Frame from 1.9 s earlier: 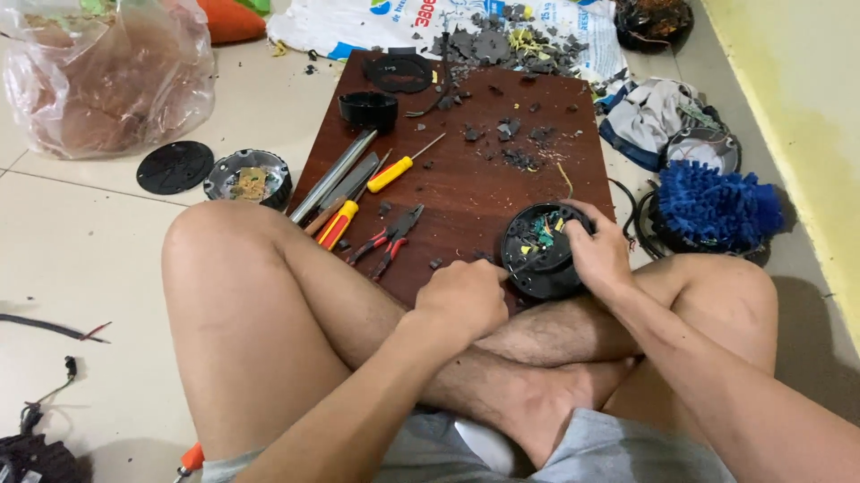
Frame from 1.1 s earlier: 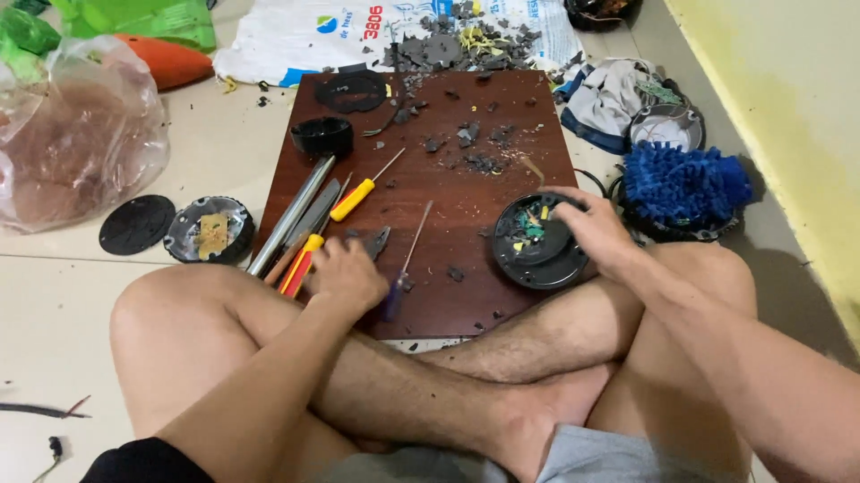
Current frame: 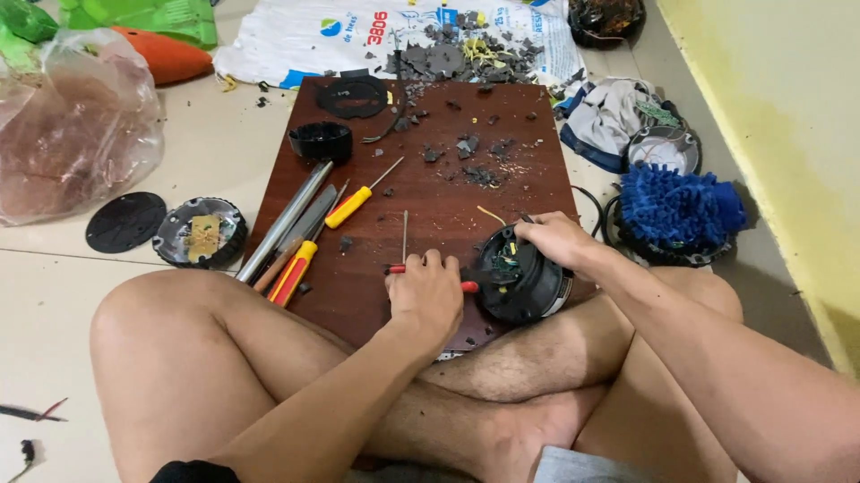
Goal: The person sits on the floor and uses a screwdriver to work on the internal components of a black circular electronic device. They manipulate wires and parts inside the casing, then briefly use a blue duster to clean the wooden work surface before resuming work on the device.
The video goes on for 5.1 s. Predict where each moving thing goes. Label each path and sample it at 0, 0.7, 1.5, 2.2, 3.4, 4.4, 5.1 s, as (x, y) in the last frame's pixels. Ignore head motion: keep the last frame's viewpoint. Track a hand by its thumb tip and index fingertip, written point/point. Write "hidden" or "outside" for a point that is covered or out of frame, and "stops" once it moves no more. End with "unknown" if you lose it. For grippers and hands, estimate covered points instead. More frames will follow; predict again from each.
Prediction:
red and black pliers: (457, 280) (484, 288) (426, 281) (306, 237) (461, 254) (468, 272) (469, 280)
left hand: (446, 291)/(445, 276) (458, 276)/(456, 287) (442, 273)/(446, 288) (273, 221)/(293, 228) (459, 259)/(458, 247) (448, 278)/(455, 284) (471, 280)/(462, 280)
right hand: (503, 233)/(514, 240) (516, 233)/(513, 224) (539, 239)/(530, 218) stops

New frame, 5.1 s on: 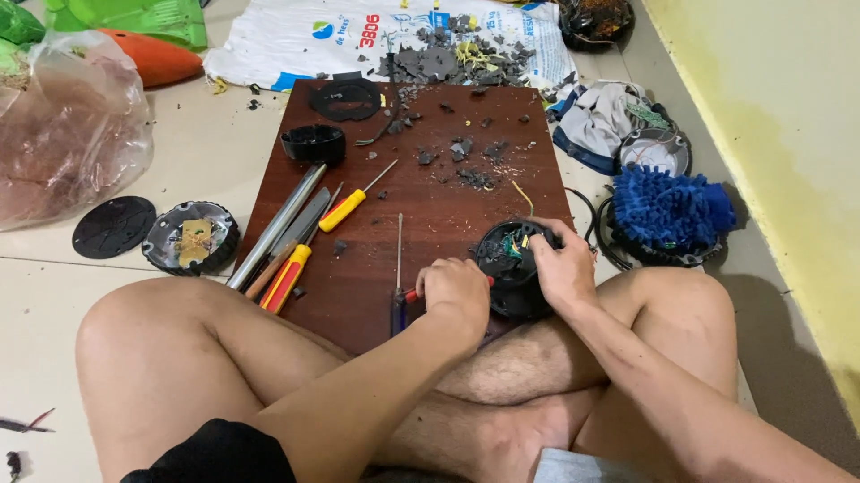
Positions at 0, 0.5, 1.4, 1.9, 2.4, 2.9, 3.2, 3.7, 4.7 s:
red and black pliers: (464, 282) (464, 297) (456, 301) (452, 303) (461, 275) (458, 287) (455, 295) (457, 272) (469, 303)
left hand: (466, 281)/(457, 282) (490, 289)/(487, 310) (482, 268)/(478, 277) (487, 295)/(483, 313) (449, 288)/(448, 286) (485, 279)/(481, 290) (485, 288)/(485, 303) (439, 277)/(449, 266) (502, 299)/(498, 315)
right hand: (532, 236)/(528, 216) (534, 234)/(528, 214) (533, 232)/(529, 211) (515, 238)/(507, 215) (531, 238)/(523, 216) (531, 236)/(524, 214) (523, 244)/(512, 216) (522, 242)/(514, 219) (543, 241)/(535, 219)

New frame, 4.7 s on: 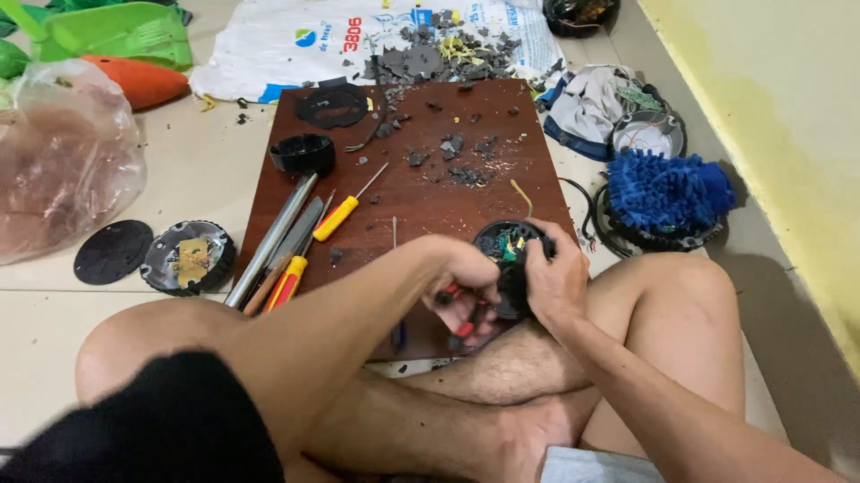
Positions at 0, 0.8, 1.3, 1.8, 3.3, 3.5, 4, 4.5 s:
black circular device with green circuit board: (513, 266) (505, 268) (506, 268) (505, 175) (510, 274) (509, 274) (506, 283) (503, 282)
blue-handled screwdriver: (395, 236) (395, 236) (395, 236) (395, 236) (395, 236) (364, 338) hidden outside
red and black pliers: (465, 306) (433, 281) (249, 241) (286, 268) (337, 305) stops
left hand: (499, 299)/(495, 316) (435, 301)/(433, 288) (241, 229)/(254, 227) (303, 257)/(304, 252) (411, 312)/(387, 297) (409, 313)/(395, 302) (419, 369)/(423, 375) (437, 352)/(450, 337)
right hand: (535, 239)/(527, 217) (531, 239)/(521, 217) (506, 253)/(541, 239) (506, 196)/(541, 166) (508, 252)/(531, 233) (509, 248)/(530, 243) (508, 247)/(531, 242) (515, 233)/(532, 235)

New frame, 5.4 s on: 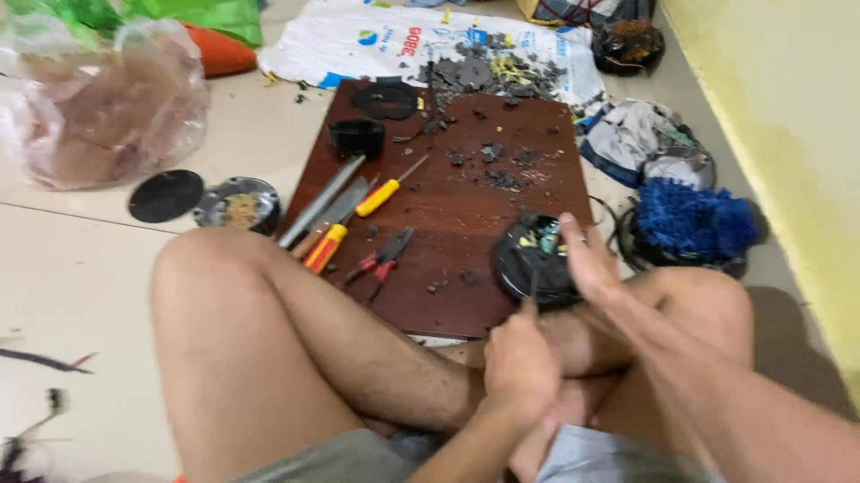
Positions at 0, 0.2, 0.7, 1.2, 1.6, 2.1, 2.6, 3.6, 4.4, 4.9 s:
blue-handled screwdriver: (532, 293) (526, 289) (498, 288) (509, 289) (535, 284) (496, 292) (509, 284) (512, 296) (502, 296) (529, 298)
left hand: (524, 337)/(538, 309) (522, 312)/(523, 302) (485, 298)/(495, 292) (500, 298)/(513, 298) (536, 324)/(535, 316) (489, 303)/(502, 296) (494, 296)/(509, 289) (506, 306)/(511, 300) (494, 334)/(495, 329) (529, 328)/(530, 305)
right hand: (567, 215)/(576, 223) (559, 214)/(581, 227) (548, 215)/(570, 226) (546, 212)/(570, 224) (557, 210)/(573, 223) (560, 217)/(578, 235) (556, 219)/(572, 230) (555, 218)/(576, 228) (529, 215)/(553, 225) (558, 214)/(571, 229)

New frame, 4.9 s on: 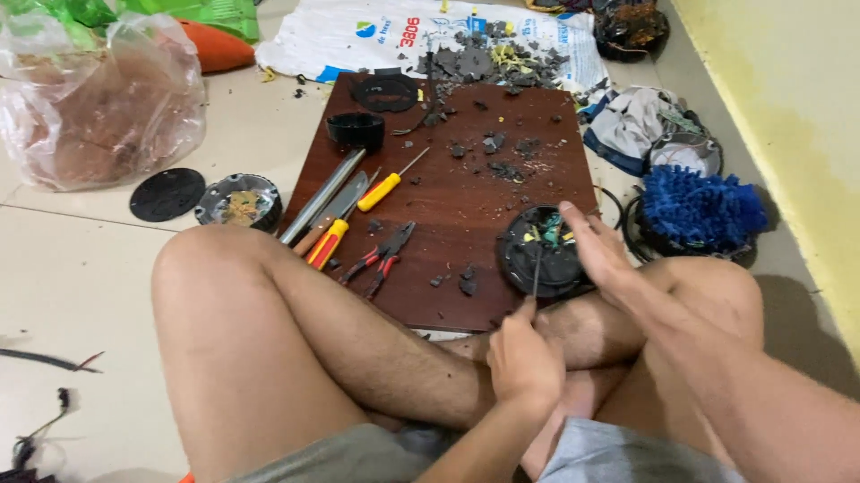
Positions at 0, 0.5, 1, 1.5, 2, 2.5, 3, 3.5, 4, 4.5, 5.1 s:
black circular device with green circuit board: (544, 252) (535, 263) (536, 264) (532, 260) (545, 253) (540, 257) (543, 255) (546, 252) (542, 232) (570, 197) (570, 197)
blue-handled screwdriver: (535, 288) (478, 291) (479, 291) (502, 267) (487, 282) (477, 281) (484, 272) (435, 245) (392, 223) (380, 226) (383, 222)
left hand: (537, 320)/(537, 296) (463, 310)/(472, 301) (454, 317)/(467, 308) (477, 294)/(485, 296) (475, 293)/(482, 283) (468, 295)/(478, 280) (472, 282)/(484, 276) (431, 251)/(432, 248) (398, 230)/(397, 233) (389, 219)/(394, 232) (391, 215)/(396, 217)
right hand: (565, 202)/(579, 217) (530, 207)/(560, 216) (533, 214)/(558, 225) (530, 210)/(554, 222) (537, 203)/(570, 224) (528, 206)/(555, 223) (538, 205)/(559, 215) (521, 287)/(526, 260) (522, 262)/(524, 251) (465, 286)/(460, 284) (684, 158)/(711, 131)

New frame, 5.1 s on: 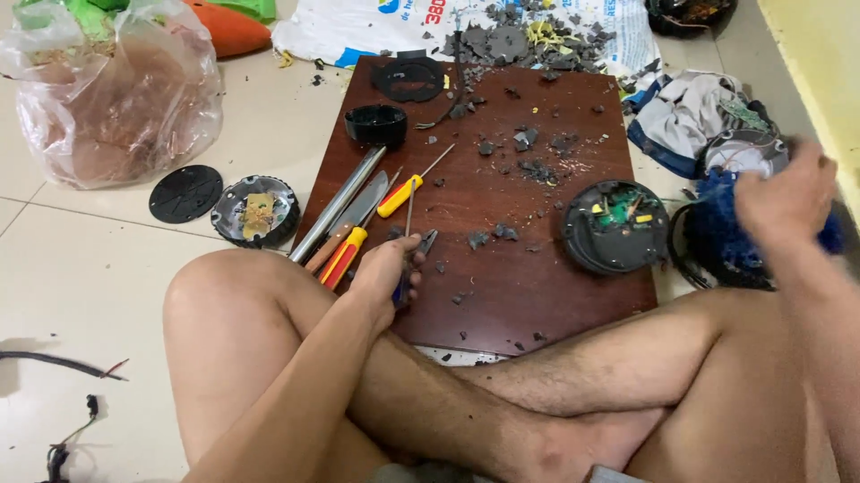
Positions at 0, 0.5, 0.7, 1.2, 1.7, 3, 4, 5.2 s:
blue-handled screwdriver: (406, 244) (402, 237) (401, 238) (336, 191) (286, 195) (318, 218) (335, 208) (410, 217)
red and black pliers: (421, 251) (421, 251) (415, 258) (370, 236) (321, 214) (339, 222) (351, 220) (409, 250)
blue microfiber duster: (752, 221) (808, 98) (494, 291) (492, 182) (385, 252) (500, 196) (507, 218) (813, 203)
left hand: (415, 238)/(420, 239) (419, 259)/(395, 252) (395, 264)/(381, 255) (389, 198)/(355, 213) (310, 184)/(308, 210) (327, 192)/(332, 212) (346, 190)/(354, 206) (424, 246)/(391, 243)
right hand: (755, 173)/(793, 142) (831, 129)/outside (524, 285)/(541, 281) (510, 198)/(525, 172) (411, 263)/(404, 239) (524, 211)/(529, 174) (472, 273)/(491, 225) (731, 203)/(768, 191)

